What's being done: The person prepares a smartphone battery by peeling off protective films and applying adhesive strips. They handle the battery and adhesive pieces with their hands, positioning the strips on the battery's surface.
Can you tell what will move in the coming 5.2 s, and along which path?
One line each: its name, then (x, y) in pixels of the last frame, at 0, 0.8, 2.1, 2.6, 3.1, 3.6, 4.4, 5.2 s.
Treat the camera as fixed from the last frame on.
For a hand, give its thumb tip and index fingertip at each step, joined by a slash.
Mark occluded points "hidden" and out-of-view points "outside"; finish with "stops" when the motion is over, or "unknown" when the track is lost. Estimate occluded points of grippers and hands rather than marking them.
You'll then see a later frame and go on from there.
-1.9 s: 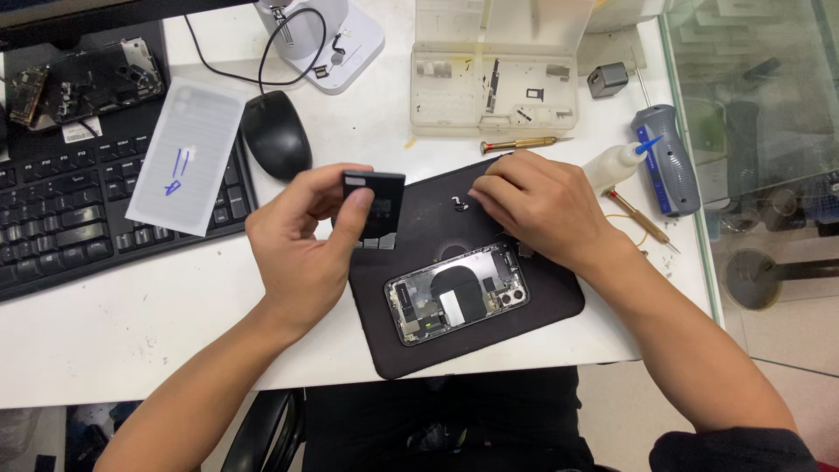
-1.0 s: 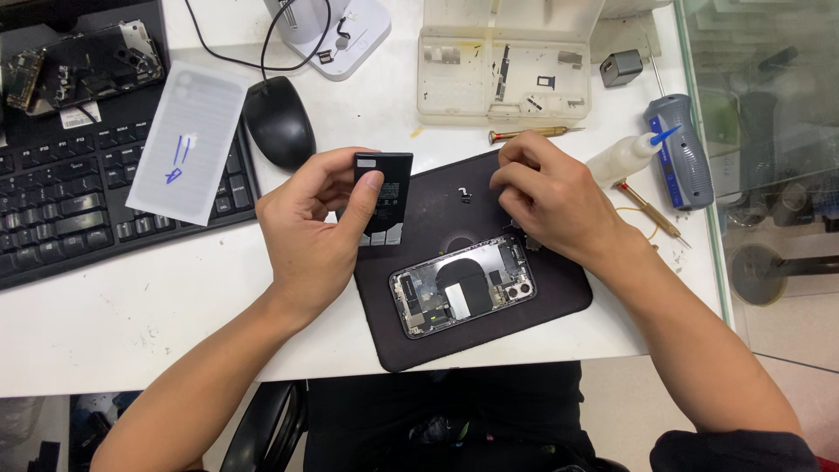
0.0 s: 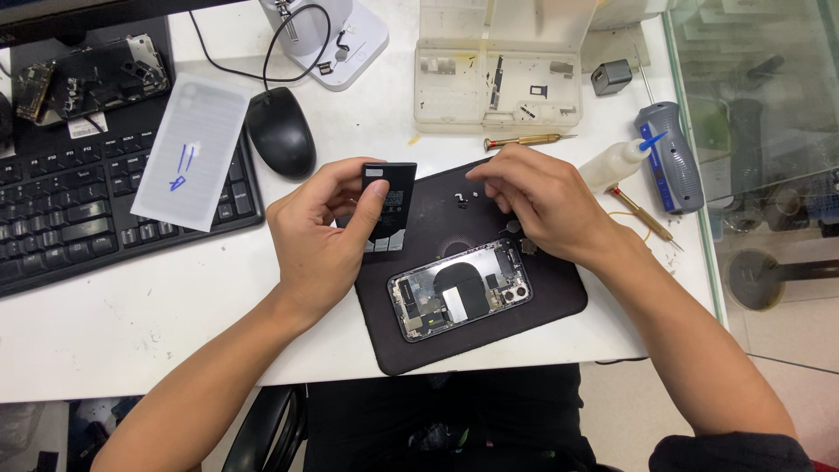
black smartphone battery: (387, 206) (405, 229) (410, 250) (411, 248) (411, 253) (411, 248) (416, 242) (418, 242)
small white sticker: (374, 172) (401, 185) (431, 216) (433, 216) (432, 219) (430, 215) hidden (432, 212)
left hand: (382, 184)/(379, 163) (402, 202)/(389, 165) (421, 243)/(426, 223) (423, 240)/(430, 219) (424, 245)/(429, 227) (422, 238)/(425, 218) (428, 237)/(433, 215) (422, 236)/(422, 210)
right hand: (500, 187)/(473, 177) (478, 202)/(482, 192) (437, 237)/(434, 214) (442, 238)/(440, 215) (437, 241)/(435, 217) (442, 236)/(438, 219) (442, 232)/(450, 220) (462, 258)/(466, 246)

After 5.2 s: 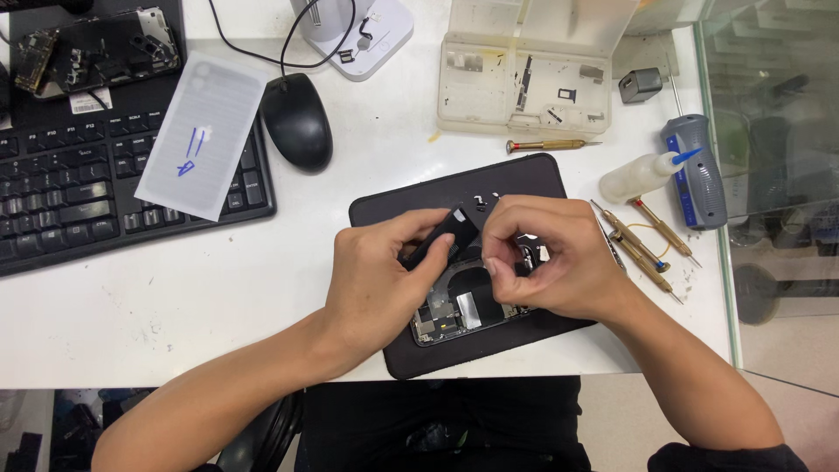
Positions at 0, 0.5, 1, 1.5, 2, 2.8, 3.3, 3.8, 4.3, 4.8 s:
black smartphone battery: (442, 245) (433, 249) (441, 246) (438, 246) (439, 249) (443, 248) (435, 226) (435, 245) (438, 248) (440, 241)
small white sticker: (459, 215) (456, 218) (466, 222) (454, 211) (459, 216) (468, 223) (449, 195) (460, 204) (471, 213) (483, 223)
left hand: (447, 240)/(447, 211) (446, 242)/(450, 217) (455, 240)/(459, 216) (443, 237)/(446, 215) (455, 246)/(455, 217) (455, 246)/(458, 221) (440, 218)/(438, 192) (454, 244)/(454, 210) (455, 248)/(454, 218) (454, 239)/(457, 210)
right hand: (488, 265)/(495, 255) (470, 236)/(468, 218) (474, 236)/(482, 227) (480, 229)/(484, 217) (475, 232)/(474, 215) (477, 228)/(488, 221) (502, 203)/(505, 192) (470, 236)/(470, 213) (462, 231)/(473, 214) (488, 224)/(485, 218)

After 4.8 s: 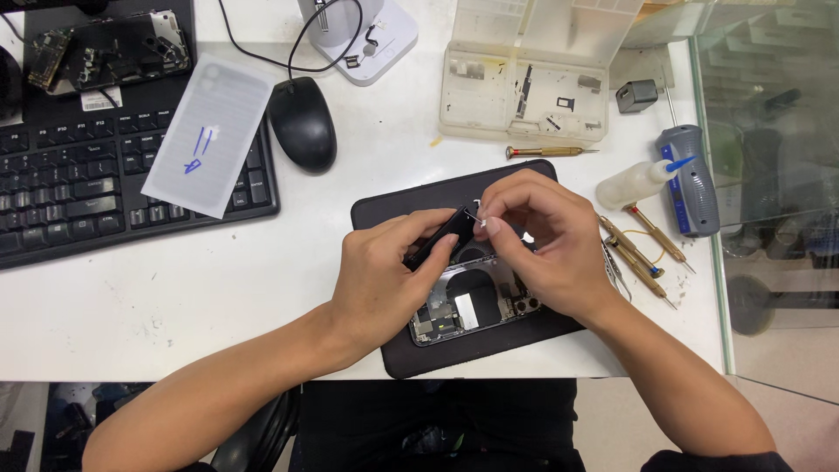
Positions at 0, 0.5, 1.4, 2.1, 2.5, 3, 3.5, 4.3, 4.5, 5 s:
black smartphone battery: (440, 241) (442, 236) (455, 229) (451, 247) (447, 245) (454, 249) (450, 252) (433, 254) (435, 258) (444, 261)
small white sticker: (482, 224) (459, 210) hidden hidden hidden hidden hidden hidden hidden hidden
left hand: (454, 239)/(458, 212) (449, 234)/(450, 208) (464, 232)/(463, 199) (461, 234)/(462, 211) (461, 236)/(461, 212) (472, 249)/(467, 224) (455, 235)/(458, 216) (441, 228)/(444, 210) (445, 232)/(447, 217) (457, 245)/(459, 225)
right hand: (488, 225)/(485, 219) (494, 217)/(482, 196) (481, 200)/(494, 197) (490, 217)/(491, 205) (476, 229)/(479, 212) (475, 232)/(492, 222) (525, 203)/(526, 203) (506, 212)/(493, 189) (505, 216)/(508, 203) (479, 239)/(478, 220)

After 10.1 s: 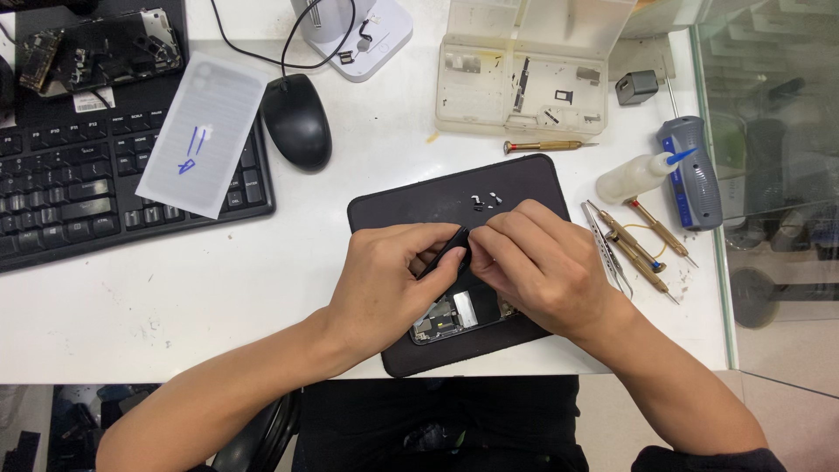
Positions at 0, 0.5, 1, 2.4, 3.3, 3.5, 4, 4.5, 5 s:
black smartphone battery: (446, 262) (445, 268) (447, 271) (437, 300) (438, 316) (438, 317) (432, 296) (433, 305) (435, 321)
left hand: (459, 256)/(460, 232) (464, 267)/(471, 245) (465, 271)/(474, 251) (457, 288)/(466, 273) (460, 307)/(471, 291) (457, 308)/(475, 293) (450, 284)/(460, 267) (449, 292)/(455, 279) (456, 312)/(470, 301)
right hand: (476, 240)/(481, 231) (485, 243)/(494, 241) (489, 251)/(481, 229) (484, 264)/(487, 259) (484, 282)/(500, 277) (485, 285)/(501, 280) (470, 276)/(482, 249) (473, 268)/(483, 261) (476, 293)/(492, 283)

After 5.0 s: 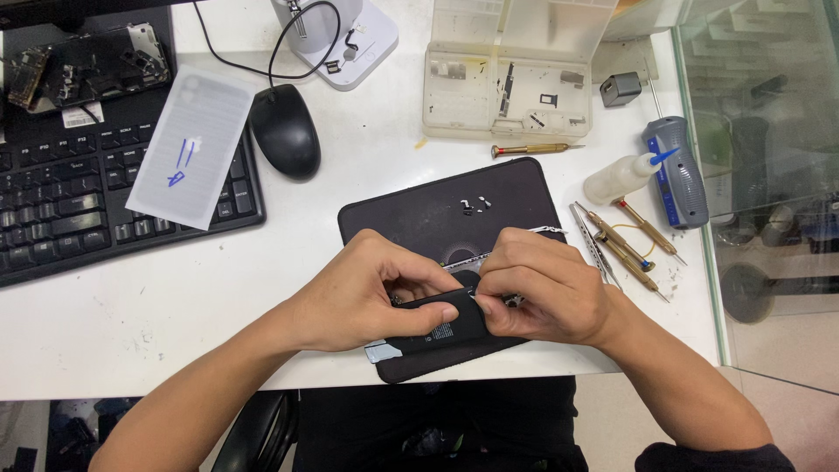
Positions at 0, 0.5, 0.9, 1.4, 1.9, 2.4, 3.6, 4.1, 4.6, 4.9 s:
black smartphone battery: (427, 325) (432, 333) (433, 334) (443, 305) (391, 273) (404, 221) (395, 229) (382, 237) (417, 235) (418, 232)
left hand: (448, 315)/(462, 304) (449, 328)/(464, 313) (448, 331)/(463, 318) (434, 312)/(444, 291) (380, 246)/(417, 246) (407, 201)/(407, 171) (392, 197)/(414, 171) (372, 204)/(406, 177) (423, 235)/(398, 178) (432, 245)/(412, 195)
right hand: (467, 297)/(483, 286) (475, 299)/(490, 291) (476, 301)/(491, 293) (522, 221)/(535, 221) (535, 198)/(511, 189) (514, 200)/(499, 193) (496, 202)/(494, 191) (516, 184)/(528, 198) (492, 201)/(497, 186) (494, 202)/(466, 182)

